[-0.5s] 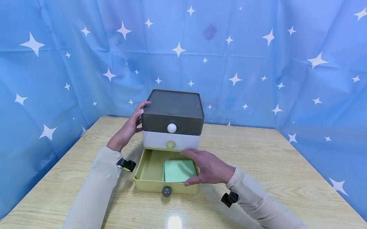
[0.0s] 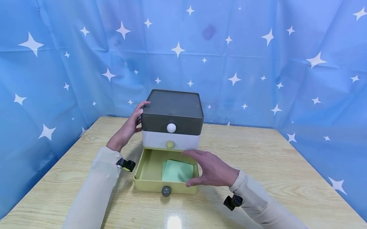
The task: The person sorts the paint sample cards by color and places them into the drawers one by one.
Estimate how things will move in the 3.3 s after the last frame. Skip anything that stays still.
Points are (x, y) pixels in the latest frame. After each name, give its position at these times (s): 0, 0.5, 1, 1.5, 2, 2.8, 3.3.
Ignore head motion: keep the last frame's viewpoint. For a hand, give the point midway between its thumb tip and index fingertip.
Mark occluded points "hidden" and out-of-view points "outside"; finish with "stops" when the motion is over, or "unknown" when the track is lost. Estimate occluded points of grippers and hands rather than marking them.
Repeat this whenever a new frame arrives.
light green paint sample card: (178, 172) (178, 172) (178, 172) (178, 172) (179, 161) hidden hidden
yellow-green drawer with gray knob: (166, 174) (166, 174) (166, 174) (166, 174) (168, 164) (168, 156) (169, 154)
right hand: (188, 169) (184, 179) (174, 194) (176, 193) (172, 181) (172, 164) (172, 161)

